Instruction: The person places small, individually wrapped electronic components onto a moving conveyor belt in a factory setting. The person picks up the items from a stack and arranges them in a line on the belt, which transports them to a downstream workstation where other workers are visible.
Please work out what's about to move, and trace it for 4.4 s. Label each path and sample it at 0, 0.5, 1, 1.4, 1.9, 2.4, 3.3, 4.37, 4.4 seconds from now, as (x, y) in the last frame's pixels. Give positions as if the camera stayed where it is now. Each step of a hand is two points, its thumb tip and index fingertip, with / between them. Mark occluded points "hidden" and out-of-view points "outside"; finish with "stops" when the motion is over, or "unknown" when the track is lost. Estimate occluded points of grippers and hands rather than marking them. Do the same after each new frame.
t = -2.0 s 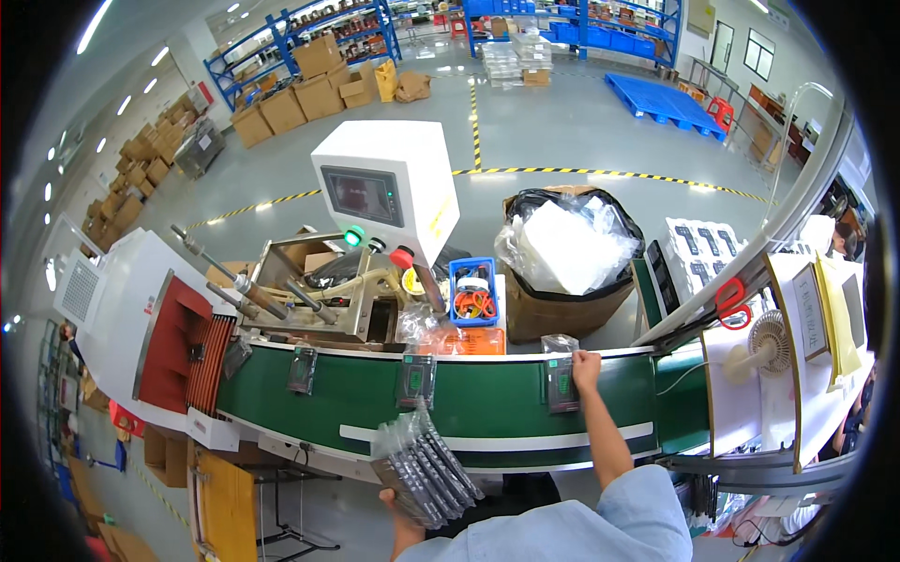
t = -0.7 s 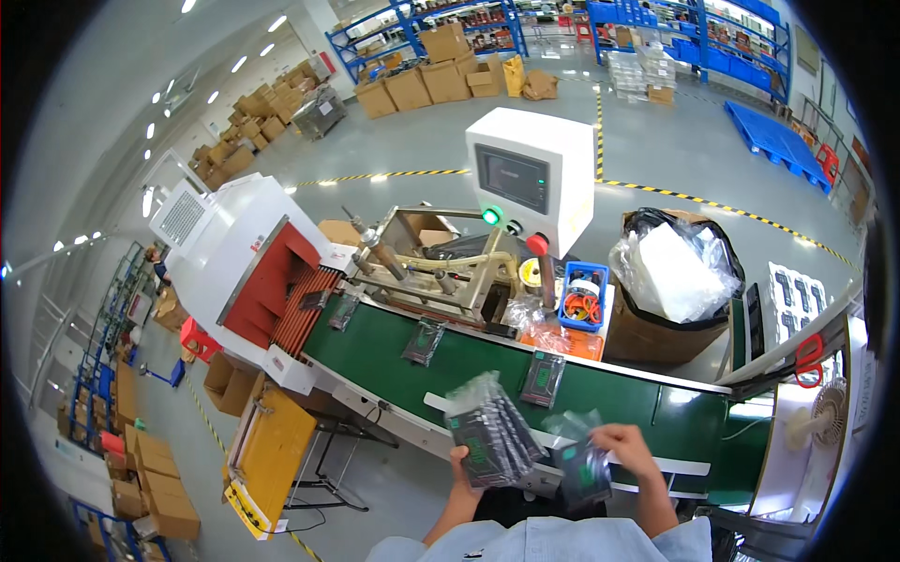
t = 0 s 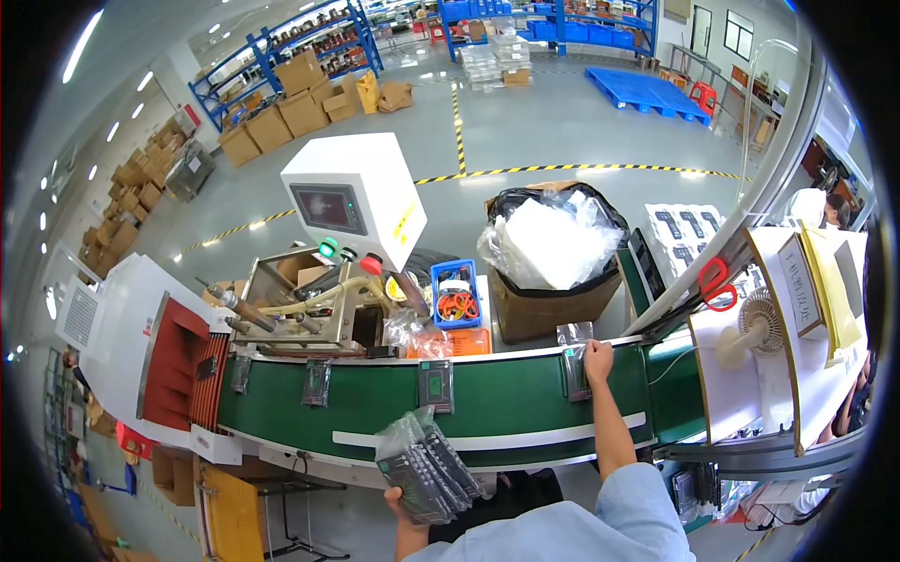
bagged black component: (577, 368) (468, 407) stops
bagged black component: hidden hidden (432, 511) (451, 540) (613, 386) (578, 368) (548, 393) stops
stack of bagged black components: (426, 471) (435, 472) (426, 510) (427, 507) (422, 485) (467, 487) (470, 482) (458, 447) (452, 444)
left hand: (397, 488)/(413, 462) (418, 495)/(439, 467) (419, 527)/(440, 503) (415, 520)/(435, 499) (403, 504)/(422, 458) (447, 505)/(467, 469) (452, 500)/(469, 473) (444, 464)/(462, 421) (439, 462)/(456, 419)
right hand: (590, 343)/(592, 346) (489, 420)/(483, 419) (459, 456)/(457, 453) (470, 492)/(471, 490) (621, 349)/(621, 355) (586, 342)/(588, 344) (484, 447)/(496, 453) (555, 422)/(551, 421) (572, 407)/(568, 407)

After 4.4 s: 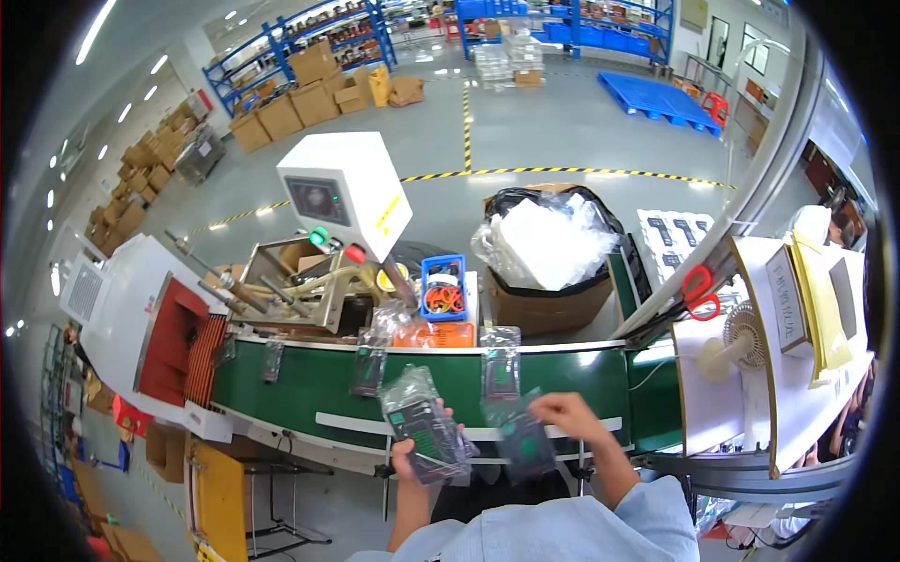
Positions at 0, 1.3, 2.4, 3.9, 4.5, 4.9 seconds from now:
bagged black component: (523, 441) (418, 371) stops
bagged black component: hidden hidden (468, 467) (562, 365) (524, 382) (524, 382)
stack of bagged black components: (423, 429) (427, 453) (435, 443) (428, 458) (447, 456) (452, 464)
left hand: (408, 444)/(430, 406) (418, 466)/(435, 446) (430, 456)/(443, 418) (415, 467)/(424, 451) (441, 463)/(447, 448) (447, 472)/(447, 445)
right hand: (547, 405)/(544, 405) (528, 369)/(534, 364) (500, 433)/(496, 433) (577, 341)/(578, 343) (477, 429)/(473, 432) (484, 430)/(478, 430)

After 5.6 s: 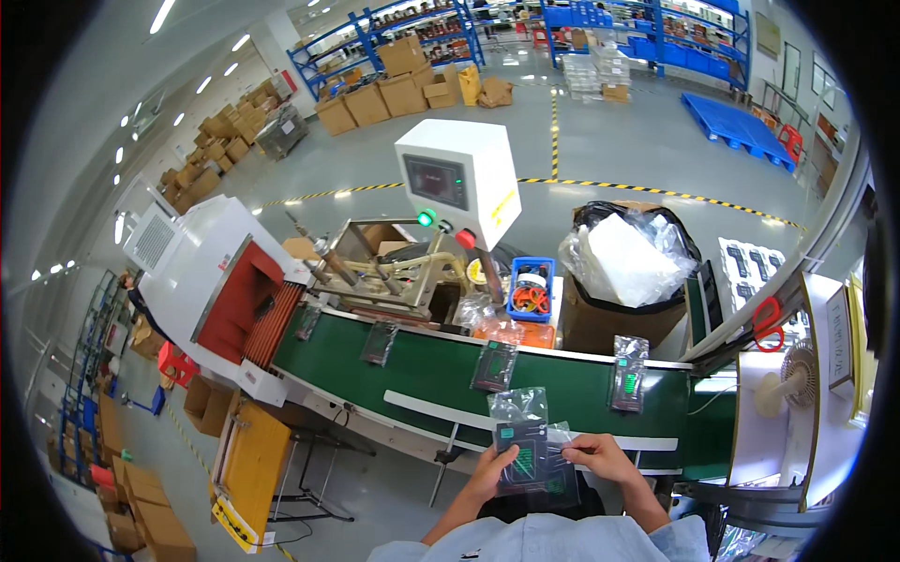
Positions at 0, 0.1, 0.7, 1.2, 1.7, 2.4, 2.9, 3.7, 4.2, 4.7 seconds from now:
bagged black component: (557, 471) (560, 473) (694, 392) (642, 386) (624, 379) (497, 375) stops
stack of bagged black components: (519, 444) (520, 434) (500, 432) (507, 438) (516, 453) (522, 460) (563, 463) (589, 456) (681, 384) (628, 377)
left hand: (511, 447)/(520, 439) (506, 439)/(518, 430) (468, 440)/(488, 424) (478, 446)/(499, 431) (502, 458)/(516, 449) (511, 468)/(520, 462) (542, 466)/(551, 464) (562, 464)/(572, 459) (535, 467)/(542, 463) (510, 484)/(516, 479)
right hand: (566, 455)/(562, 454) (572, 454)/(568, 454) (709, 361)/(708, 363) (657, 365)/(657, 367) (635, 360)/(643, 360) (573, 417)/(568, 415) (605, 431)/(599, 437) (603, 453)/(597, 449) (690, 364)/(687, 365) (638, 361)/(638, 363)

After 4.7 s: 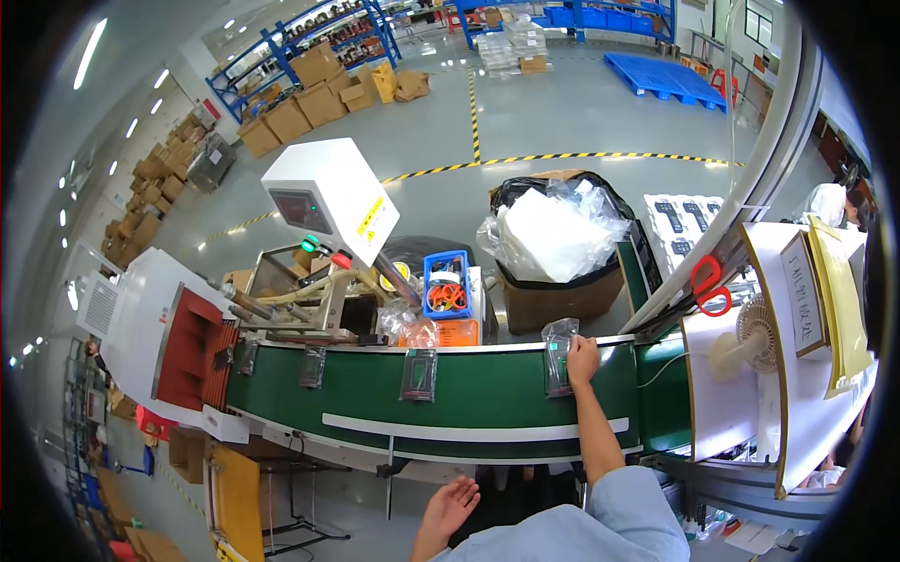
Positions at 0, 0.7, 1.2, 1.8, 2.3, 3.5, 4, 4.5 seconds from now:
stack of bagged black components: (560, 361) (317, 363) stops
bagged black component: hidden hidden hidden hidden hidden (580, 382) (565, 360) (425, 371)
small stack of bagged black components: hidden (677, 514) (657, 496) (642, 542) (571, 552) (412, 478) (480, 467) (493, 459)
left hand: (455, 486)/(461, 480) (540, 507)/(547, 507) (653, 477)/(649, 454) (611, 531)/(611, 518) (547, 560)/(552, 543) (432, 493)/(444, 472) (478, 481)/(491, 472) (493, 475)/(503, 472)
right hand: (575, 338)/(576, 340) (591, 518)/(589, 518) (653, 505)/(651, 507) (653, 539)/(659, 534) (588, 537)/(589, 526) (597, 352)/(596, 354) (577, 333)/(580, 337) (523, 439)/(517, 438)

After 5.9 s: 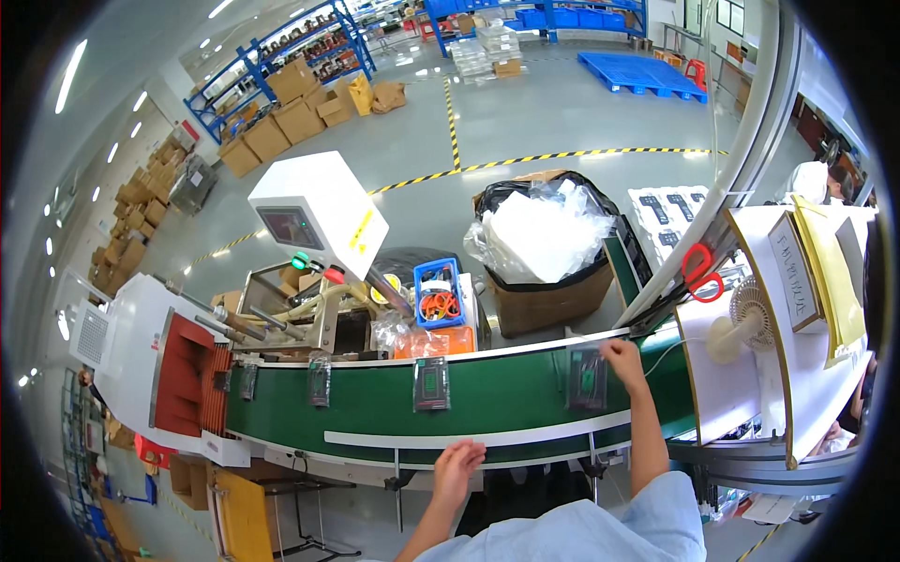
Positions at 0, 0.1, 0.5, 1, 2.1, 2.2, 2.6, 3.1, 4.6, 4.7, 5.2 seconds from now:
small stack of bagged black components: (585, 375) (587, 365) (557, 363) (412, 373) stops
stack of bagged black components: (718, 492) (718, 492) (718, 492) (718, 492) (718, 494) (717, 495) (697, 515) (678, 538) outside (481, 561) (453, 543)
bagged black component: hidden hidden hidden hidden hidden hidden hidden hidden outside outside (559, 367)
left hand: (465, 450)/(471, 444) (474, 464)/(480, 459) (464, 492)/(466, 489) (534, 499)/(544, 493) (704, 472)/(684, 462) (702, 476)/(682, 466) (664, 504)/(657, 496) (640, 529)/(631, 517) (487, 560)/(512, 531) (474, 557)/(500, 532) (437, 548)/(462, 529)
right hand: (599, 351)/(598, 356) (598, 338)/(598, 341) (565, 339)/(571, 338) (595, 452)/(590, 452) (699, 499)/(689, 490) (700, 501)/(690, 492) (694, 511)/(687, 501) (678, 533)/(669, 517) (540, 555)/(541, 553) (534, 545)/(533, 540) (568, 338)/(571, 343)

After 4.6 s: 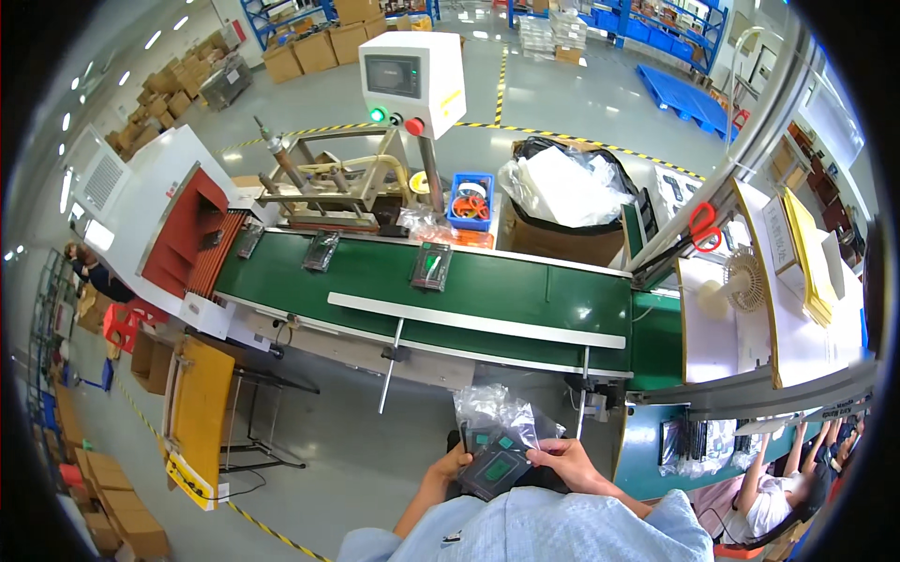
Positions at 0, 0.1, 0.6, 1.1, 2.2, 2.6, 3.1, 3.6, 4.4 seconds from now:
stack of bagged black components: (492, 447) (481, 436) (445, 425) (438, 397) (435, 353) (439, 346) (429, 334) (439, 335) (403, 323)
bagged black component: (498, 468) (490, 454) (566, 283) (490, 280) (432, 240) stops
bagged black component: hidden hidden hidden hidden (444, 373) (523, 274) (567, 289) (547, 276) (471, 259)
left hand: (469, 458)/(493, 438) (455, 454)/(480, 438) (417, 439)/(442, 429) (414, 428)/(436, 419) (423, 378)/(445, 372) (418, 371)/(439, 366) (405, 350)/(426, 344) (413, 352)/(437, 347) (375, 351)/(400, 336)
right hand: (533, 451)/(531, 452) (529, 435)/(526, 434) (578, 262)/(579, 269) (502, 257)/(509, 261) (470, 352)/(466, 353) (556, 262)/(550, 268) (580, 271)/(581, 274) (550, 266)/(550, 270) (470, 330)/(469, 333)

